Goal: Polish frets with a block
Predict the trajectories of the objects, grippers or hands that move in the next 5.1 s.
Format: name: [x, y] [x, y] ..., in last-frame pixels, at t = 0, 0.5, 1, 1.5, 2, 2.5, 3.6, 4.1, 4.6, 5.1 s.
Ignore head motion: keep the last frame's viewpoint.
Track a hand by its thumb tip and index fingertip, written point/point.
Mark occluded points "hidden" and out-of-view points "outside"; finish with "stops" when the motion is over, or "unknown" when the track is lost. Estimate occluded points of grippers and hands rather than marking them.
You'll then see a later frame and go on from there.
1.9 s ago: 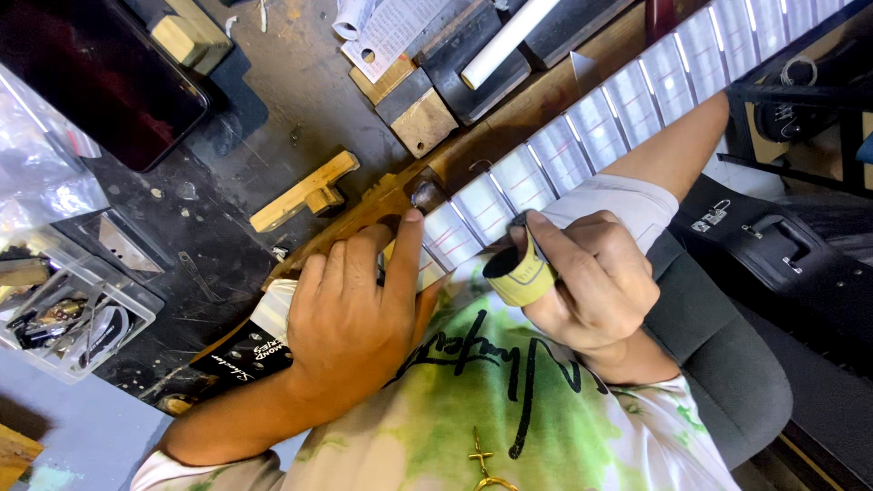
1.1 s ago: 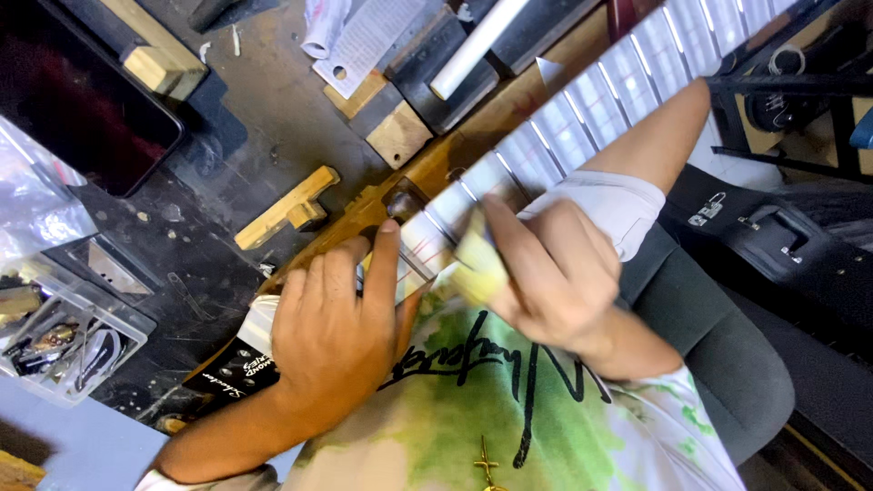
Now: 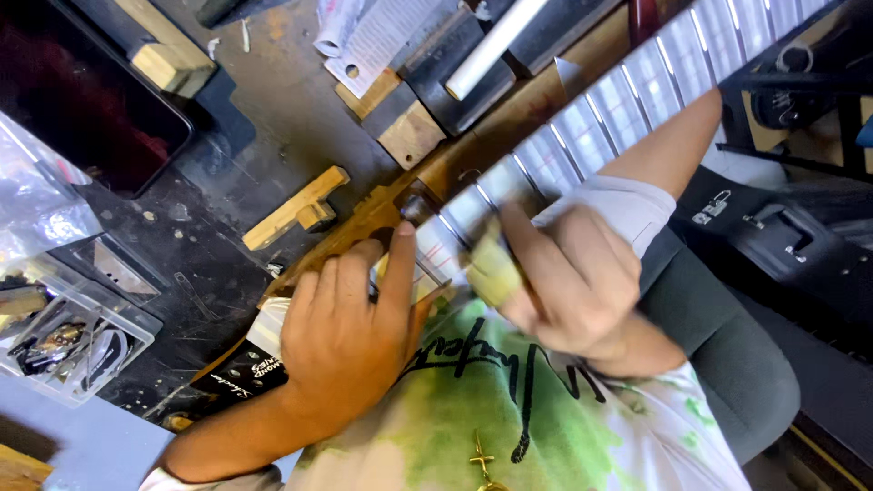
curled yellow and gray sandpaper strip: [494, 266] [485, 263] [465, 236] [465, 239] [482, 268] [510, 285] [523, 293] [507, 287] [504, 276] [468, 225]
right hand: [485, 252]/[501, 215] [482, 248]/[500, 206] [480, 219]/[485, 191] [469, 222]/[487, 190] [477, 260]/[499, 198] [491, 286]/[520, 219] [499, 255]/[516, 234] [480, 264]/[514, 218] [481, 250]/[511, 220] [450, 214]/[480, 178]

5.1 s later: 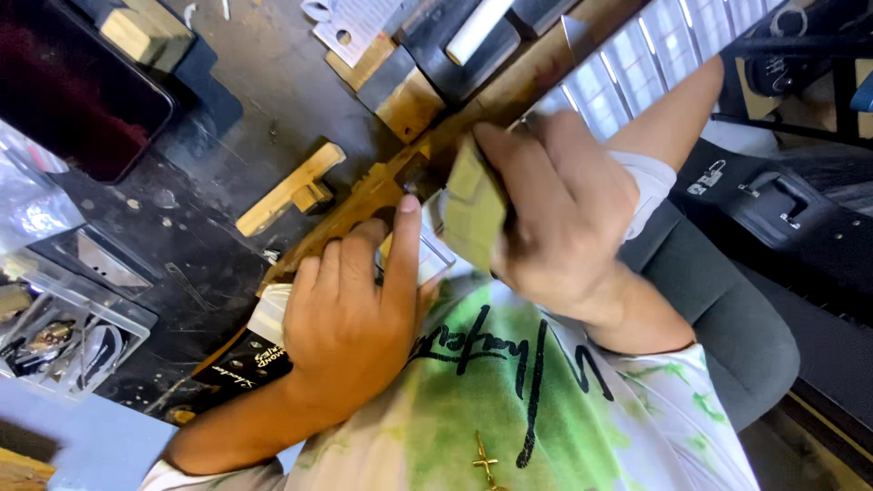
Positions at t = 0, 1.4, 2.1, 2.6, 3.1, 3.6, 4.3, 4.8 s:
curled yellow and gray sandpaper strip: [473, 205] [515, 256] [532, 263] [562, 270] [538, 263] [528, 255] [551, 261] [492, 223]
right hand: [454, 194]/[483, 154] [490, 237]/[520, 194] [501, 248]/[529, 204] [541, 238]/[564, 220] [517, 241]/[537, 213] [499, 239]/[529, 197] [511, 253]/[544, 191] [507, 186]/[505, 192]

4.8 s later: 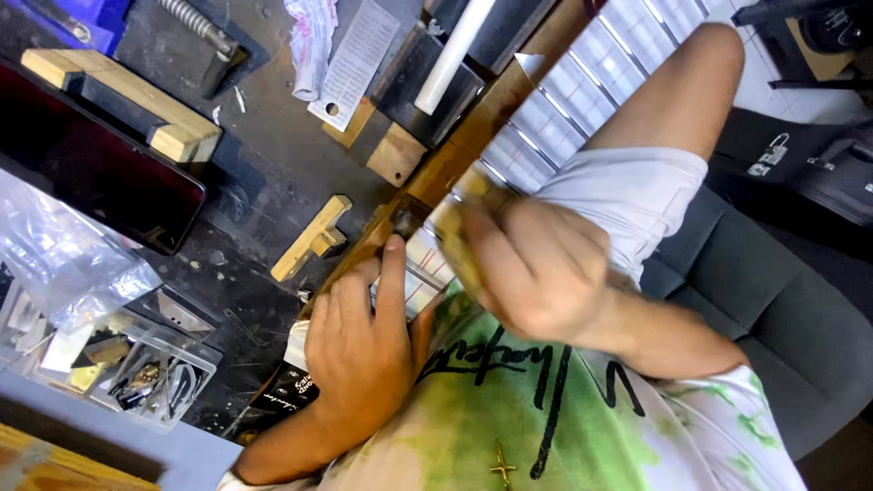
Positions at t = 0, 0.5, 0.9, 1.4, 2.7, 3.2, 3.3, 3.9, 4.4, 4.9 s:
curled yellow and gray sandpaper strip: [461, 245] [430, 245] [455, 264] [535, 296] [494, 276] [459, 251] [433, 241] [485, 272] [526, 278] [454, 240]
right hand: [469, 211]/[471, 216] [427, 244]/[455, 195] [449, 256]/[472, 205] [516, 287]/[536, 248] [473, 254]/[494, 221] [436, 244]/[468, 199] [421, 235]/[449, 185] [463, 251]/[486, 223] [501, 263]/[533, 232] [441, 222]/[460, 196]

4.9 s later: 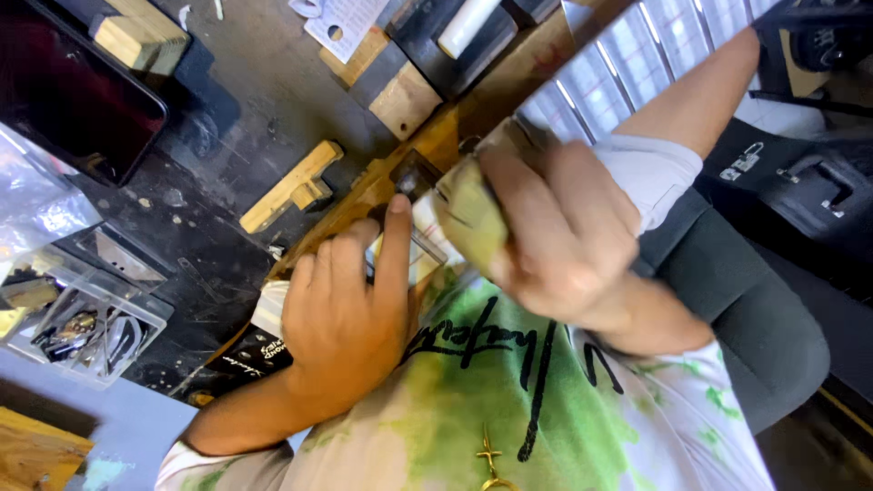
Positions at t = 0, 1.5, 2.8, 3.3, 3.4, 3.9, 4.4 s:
curled yellow and gray sandpaper strip: [473, 215] [515, 358] [521, 348] [519, 332] [517, 335] [506, 341] [507, 348]
left hand: [439, 278]/[400, 203] [494, 359]/[484, 337] [501, 443]/[529, 383] [494, 404]/[503, 378] [490, 415]/[502, 380] [487, 411]/[493, 384] [484, 415]/[491, 394]
right hand: [464, 193]/[486, 166] [490, 327]/[496, 306] [531, 373]/[525, 339] [533, 348]/[530, 316] [535, 351]/[530, 319] [529, 355]/[528, 329] [519, 362]/[527, 338]

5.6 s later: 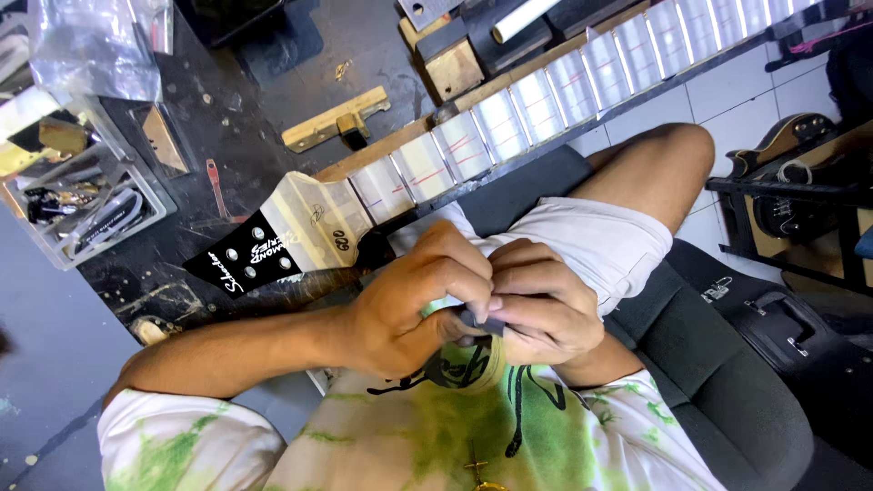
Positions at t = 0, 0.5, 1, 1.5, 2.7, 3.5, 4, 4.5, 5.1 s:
curled yellow and gray sandpaper strip: [480, 344] [511, 321] [496, 306] [523, 244] [477, 165] [484, 195] [481, 196] [455, 141] [478, 181]
left hand: [469, 321]/[486, 312] [484, 314]/[489, 310] [472, 278]/[485, 277] [455, 201]/[424, 126] [456, 191]/[426, 123] [453, 185]/[427, 125] [451, 185]/[428, 123] [448, 188]/[421, 123] [443, 200]/[423, 120]
right hand: [474, 324]/[488, 302] [528, 322]/[512, 290] [518, 304]/[490, 267] [511, 226]/[526, 203] [462, 143]/[492, 124] [468, 180]/[502, 151] [460, 185]/[502, 147] [444, 141]/[480, 102] [464, 178]/[495, 132]

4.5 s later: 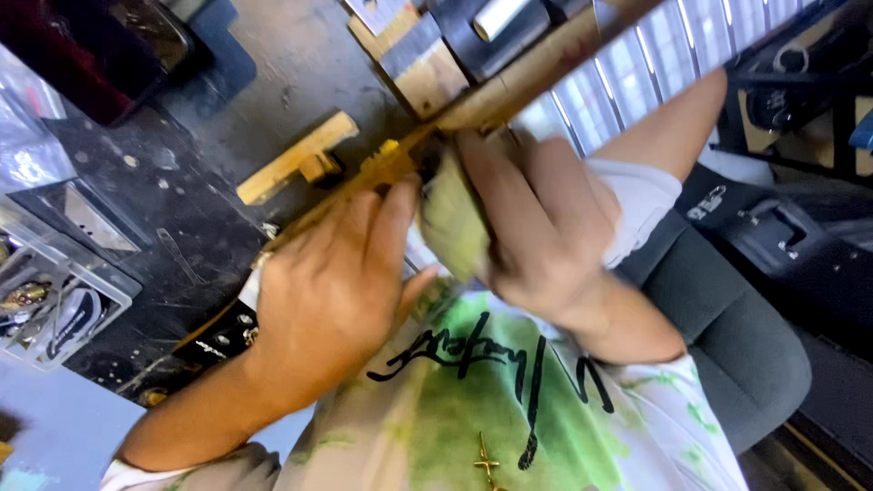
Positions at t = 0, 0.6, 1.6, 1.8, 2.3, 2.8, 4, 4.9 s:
curled yellow and gray sandpaper strip: [456, 218] [491, 269] [474, 249] [475, 252] [492, 271] [528, 293] [436, 212] [448, 235]
left hand: [453, 260]/[407, 185] [447, 262]/[409, 179] [449, 255]/[407, 180] [442, 262]/[406, 177] [452, 256]/[410, 180] [453, 260]/[414, 181] [433, 278]/[411, 183] [441, 268]/[407, 182]
right hand: [444, 227]/[476, 157] [477, 278]/[501, 195] [461, 229]/[490, 182] [459, 225]/[487, 171] [476, 255]/[509, 206] [505, 269]/[529, 240] [441, 187]/[461, 150] [448, 197]/[471, 164]

